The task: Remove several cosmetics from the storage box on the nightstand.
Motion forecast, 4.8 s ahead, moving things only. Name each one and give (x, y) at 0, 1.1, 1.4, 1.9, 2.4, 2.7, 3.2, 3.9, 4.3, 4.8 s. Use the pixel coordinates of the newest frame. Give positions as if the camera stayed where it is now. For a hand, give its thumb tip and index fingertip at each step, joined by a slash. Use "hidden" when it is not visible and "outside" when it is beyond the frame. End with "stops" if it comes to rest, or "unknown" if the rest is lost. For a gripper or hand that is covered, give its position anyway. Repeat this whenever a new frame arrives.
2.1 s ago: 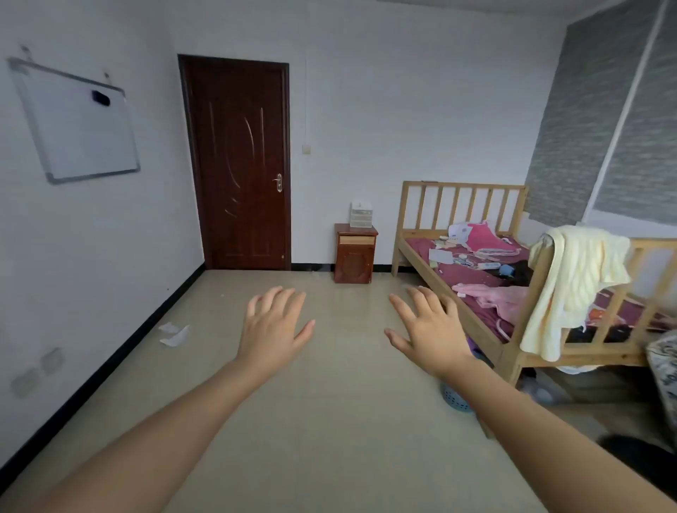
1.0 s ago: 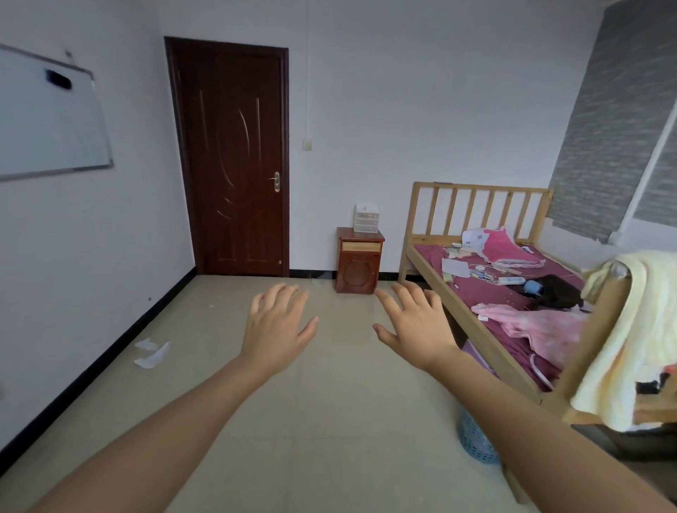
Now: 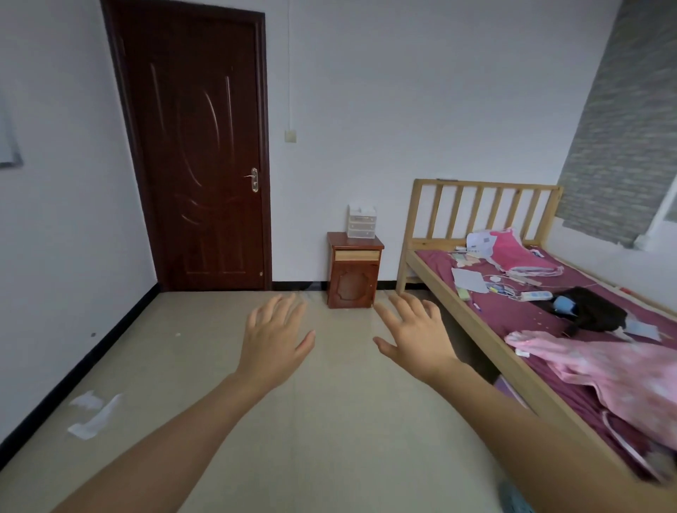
left hand: (309, 333)/(298, 314) (321, 236)/(314, 235) (335, 227)/(332, 224) (363, 211)/(357, 209) (354, 208)/(348, 207) (353, 201)/(348, 200) (359, 204)/(355, 207) (358, 211)/(353, 211) (351, 213)/(347, 214) (350, 218)/(347, 220)
right hand: (377, 337)/(378, 303) (352, 243)/(358, 241) (360, 231)/(364, 222) (386, 226)/(389, 221) (377, 219)/(378, 210) (377, 216)/(377, 209) (380, 212)/(381, 208) (375, 223)/(376, 218) (368, 220)/(370, 218) (371, 217)/(375, 217)

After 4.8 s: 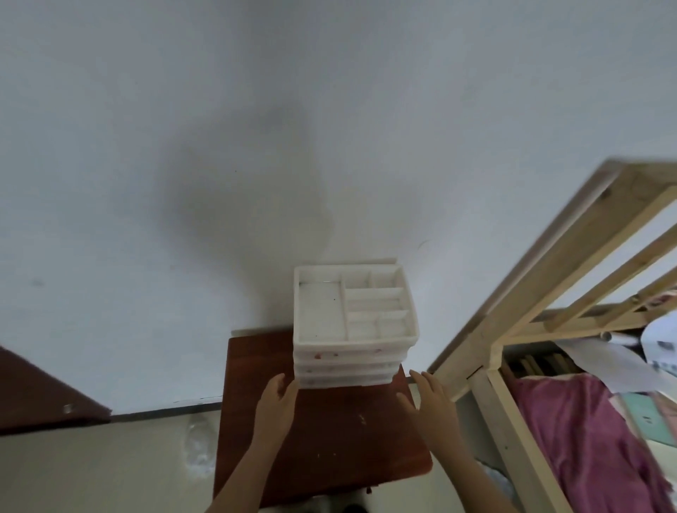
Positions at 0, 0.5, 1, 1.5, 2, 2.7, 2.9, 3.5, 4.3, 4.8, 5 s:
clear plastic organizer drawer: (349, 366) (349, 366) (354, 365) (359, 377) (362, 392) stops
gold and blue cosmetic tubes: hidden hidden hidden hidden (365, 394) (365, 394) (365, 394) (365, 394) (368, 398) (371, 382) (356, 346)
silver and brown cosmetic tubes: hidden hidden hidden hidden (413, 364) (413, 364) (413, 364) (379, 368) (437, 336) (463, 351) (468, 356)
left hand: (295, 382)/(283, 372) (313, 360)/(301, 339) (319, 366)/(308, 341) (313, 407)/(310, 383) (312, 437)/(304, 407) (301, 435)/(298, 410) (299, 426)/(302, 407) (289, 425)/(299, 410) (339, 402)/(343, 390) (342, 387)/(337, 379) (338, 369)/(336, 367)
right hand: (397, 389)/(411, 363) (407, 348)/(423, 330) (398, 356)/(402, 335) (403, 398)/(417, 370) (412, 425)/(424, 397) (426, 399)/(435, 378) (394, 373)/(389, 360) (379, 385)/(366, 362) (421, 379)/(415, 380) (446, 401)/(440, 400) (450, 405)/(444, 403)

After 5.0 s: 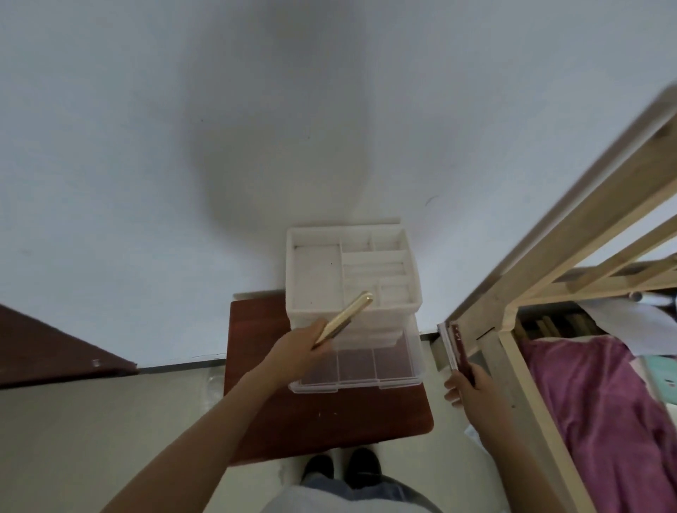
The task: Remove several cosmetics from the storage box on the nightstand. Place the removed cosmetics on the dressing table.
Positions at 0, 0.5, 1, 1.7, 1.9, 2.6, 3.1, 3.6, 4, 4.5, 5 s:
clear plastic organizer drawer: (357, 363) (358, 361) (353, 332) (311, 332) (311, 332) (311, 332) hidden hidden hidden hidden hidden
gold and blue cosmetic tubes: (342, 320) (258, 376) (274, 333) (255, 313) (190, 339) outside hidden hidden hidden hidden hidden
silver and brown cosmetic tubes: (455, 351) (427, 372) (427, 323) (363, 251) (250, 259) outside hidden hidden hidden hidden hidden
left hand: (331, 339)/(330, 337) (275, 381)/(281, 379) (288, 339)/(295, 331) (272, 333)/(279, 327) (221, 354)/(226, 348) outside unknown
right hand: (451, 375)/(445, 373) (433, 376)/(423, 375) (421, 327)/(416, 326) (390, 311)/(386, 311) (316, 305)/(315, 307) outside/(173, 510) outside unknown

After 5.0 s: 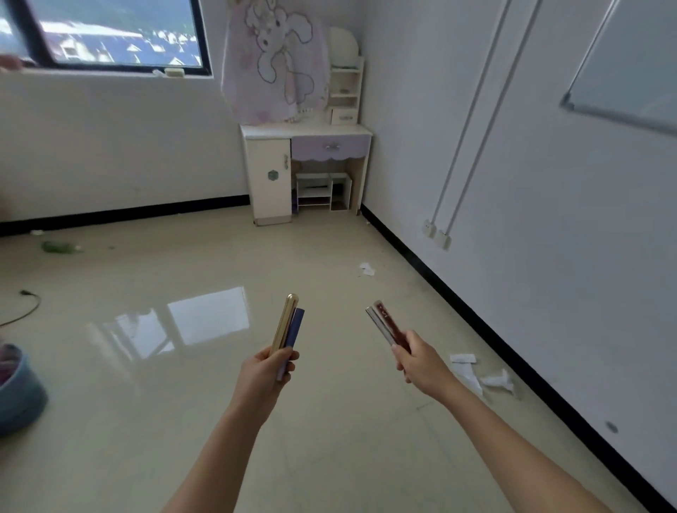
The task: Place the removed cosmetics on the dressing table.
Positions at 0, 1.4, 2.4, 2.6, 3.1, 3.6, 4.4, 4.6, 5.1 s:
gold and blue cosmetic tubes: (288, 332) (287, 161) (281, 135) (267, 125) (251, 124) (243, 123) (249, 127) stops
silver and brown cosmetic tubes: (387, 326) (326, 161) (307, 134) (292, 125) (277, 125) (264, 127) (266, 127) (265, 128) (257, 128)
left hand: (291, 351)/(296, 350) (291, 167)/(293, 163) (285, 138)/(286, 135) (270, 129)/(272, 127) (254, 125)/(256, 124) (245, 124)/(246, 123) (250, 128)/(251, 127) stops
right hand: (392, 344)/(393, 347) (330, 165)/(328, 167) (310, 137)/(310, 136) (295, 128)/(295, 127) (279, 127)/(279, 128) (266, 128)/(265, 128) (267, 129)/(266, 128) (265, 129)/(265, 128) (257, 128)/(257, 129)

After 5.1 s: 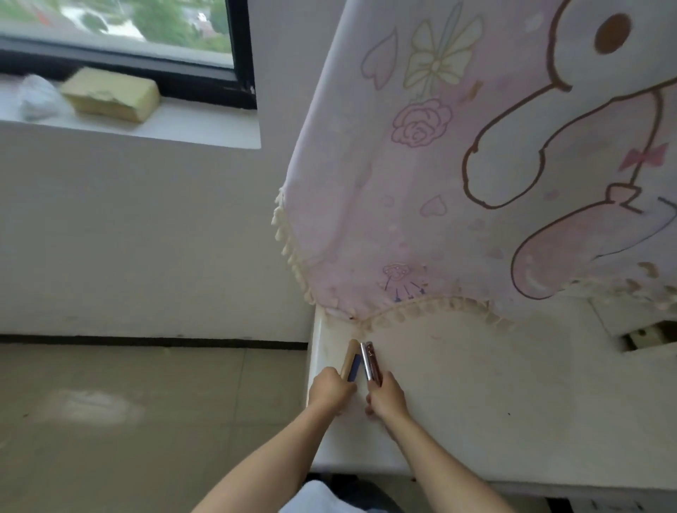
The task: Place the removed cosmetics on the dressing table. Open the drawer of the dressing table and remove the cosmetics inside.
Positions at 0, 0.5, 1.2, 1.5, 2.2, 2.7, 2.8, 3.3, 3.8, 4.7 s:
gold and blue cosmetic tubes: (350, 364) (353, 372) (355, 372) (354, 378) stops
silver and brown cosmetic tubes: (370, 364) (370, 368) (371, 379) stops
left hand: (349, 387)/(344, 388) (352, 389)/(341, 391) (352, 381)/(337, 377) (351, 380)/(340, 371) (417, 436)/(408, 415) outside outside outside outside (595, 481)/(601, 496)
right hand: (371, 379)/(371, 383) (380, 376)/(378, 380) (381, 385)/(384, 369) (383, 382)/(391, 362) (464, 469)/(468, 464) outside outside outside outside (658, 477)/(643, 493)

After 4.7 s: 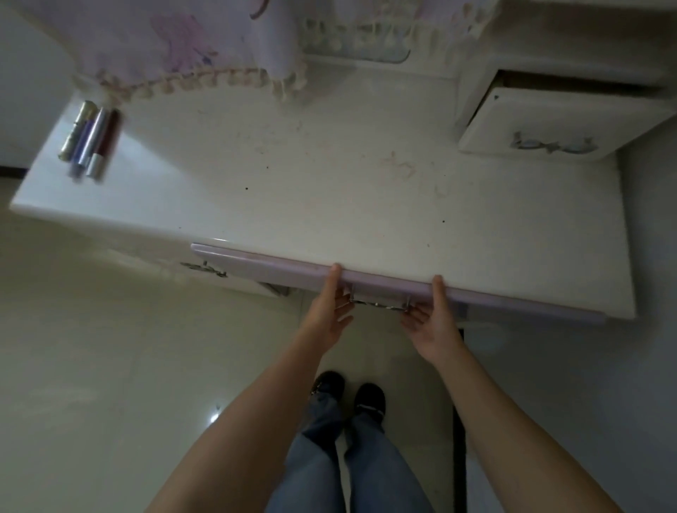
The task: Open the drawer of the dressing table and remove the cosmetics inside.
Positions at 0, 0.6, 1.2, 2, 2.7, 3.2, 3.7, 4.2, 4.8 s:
wide lilac dressing table drawer: (383, 289) (380, 314) (377, 372) (374, 375) (374, 377) (372, 354) (376, 368) (374, 369) (294, 355)
dark navy lipstick tube: hidden (271, 326) (271, 326) (271, 326) (271, 326) (271, 326) (271, 326) (271, 326) (262, 315)
left hand: (340, 269)/(357, 290) (333, 298)/(345, 313) (322, 355)/(345, 367) (324, 364)/(343, 368) (324, 363)/(344, 368) (324, 335)/(337, 342) (327, 351)/(338, 355) (330, 361)/(339, 366) (213, 332)/(212, 326)
right hand: (429, 278)/(408, 294) (424, 310)/(406, 318) (418, 369)/(405, 372) (422, 375)/(407, 367) (422, 374)/(408, 365) (417, 353)/(403, 350) (418, 364)/(404, 360) (409, 368)/(393, 372) (280, 320)/(279, 315)

